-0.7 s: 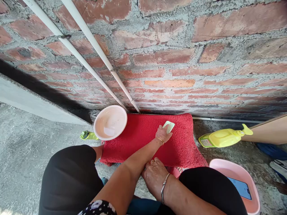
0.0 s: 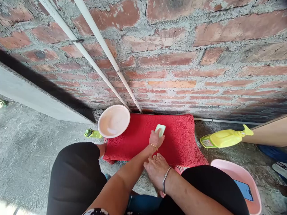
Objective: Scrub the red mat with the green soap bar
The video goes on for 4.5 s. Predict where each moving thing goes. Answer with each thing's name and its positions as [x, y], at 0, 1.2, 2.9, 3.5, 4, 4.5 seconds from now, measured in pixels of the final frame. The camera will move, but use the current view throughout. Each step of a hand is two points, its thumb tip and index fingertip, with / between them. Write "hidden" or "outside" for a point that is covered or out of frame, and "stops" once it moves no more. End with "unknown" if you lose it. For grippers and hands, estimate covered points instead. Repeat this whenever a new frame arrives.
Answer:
pale green soap bar: [160, 131] [158, 120] hidden [120, 147] [115, 144] [118, 147]
left hand: [164, 136]/[160, 129] [163, 123]/[158, 118] unknown

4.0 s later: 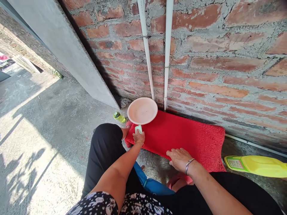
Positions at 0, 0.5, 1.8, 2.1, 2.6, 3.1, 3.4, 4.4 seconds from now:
pale green soap bar: [139, 130] [141, 134] hidden [140, 138] [148, 140] [153, 142] [136, 134] [151, 144]

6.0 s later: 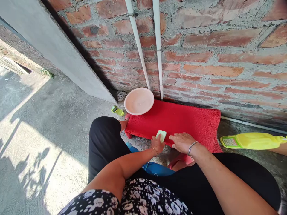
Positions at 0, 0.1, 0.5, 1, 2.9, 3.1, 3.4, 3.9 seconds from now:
pale green soap bar: [161, 136] [164, 141] [139, 133] [142, 126] [153, 121] [167, 127] [157, 119] [169, 125]
left hand: [164, 142]/[159, 134] [167, 146]/[162, 137] [143, 133]/[137, 131] [148, 128]/[142, 126] [158, 125]/[153, 120] [169, 134]/[166, 126] [162, 124]/[157, 118] [172, 131]/[168, 125]

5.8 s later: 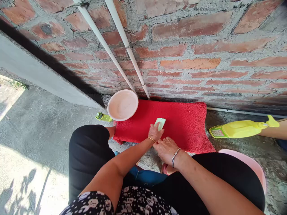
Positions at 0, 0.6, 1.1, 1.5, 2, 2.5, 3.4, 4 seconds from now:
pale green soap bar: [159, 124] [151, 128] [156, 130] [143, 119] [144, 114] [147, 113] [160, 114] [161, 108]
left hand: [163, 130]/[159, 123] [154, 135]/[150, 127] [156, 136]/[154, 127] [148, 124]/[144, 118] [149, 118]/[143, 113] [152, 117]/[147, 112] [161, 120]/[158, 112] [164, 112]/[159, 106]

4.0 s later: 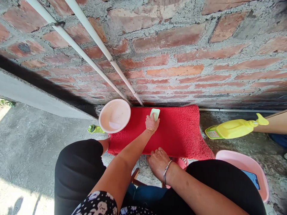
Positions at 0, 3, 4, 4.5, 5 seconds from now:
pale green soap bar: [155, 115] [158, 134] [162, 138] [165, 134] [168, 130]
left hand: [158, 119]/[153, 113] [160, 142]/[156, 131] [163, 150]/[162, 150] unknown

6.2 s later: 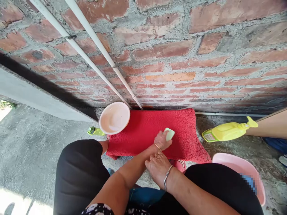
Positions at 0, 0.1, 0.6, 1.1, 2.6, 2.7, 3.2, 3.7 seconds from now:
pale green soap bar: [168, 134] [160, 127] [162, 117] [156, 141] [150, 167] [148, 165] [145, 134] [142, 124]
left hand: [171, 141]/[167, 131] [164, 133]/[159, 125] [166, 121]/[160, 115] [158, 148]/[155, 139] [142, 176]/[151, 159] [141, 174]/[150, 154] [134, 146]/[128, 132] [134, 146]/[129, 132]
right hand: [150, 166]/[150, 168] [151, 166]/[150, 167] [148, 168]/[148, 167] [152, 164]/[149, 162] [149, 179]/[150, 159] [148, 176]/[149, 159] [141, 138]/[149, 131] [141, 130]/[144, 121]

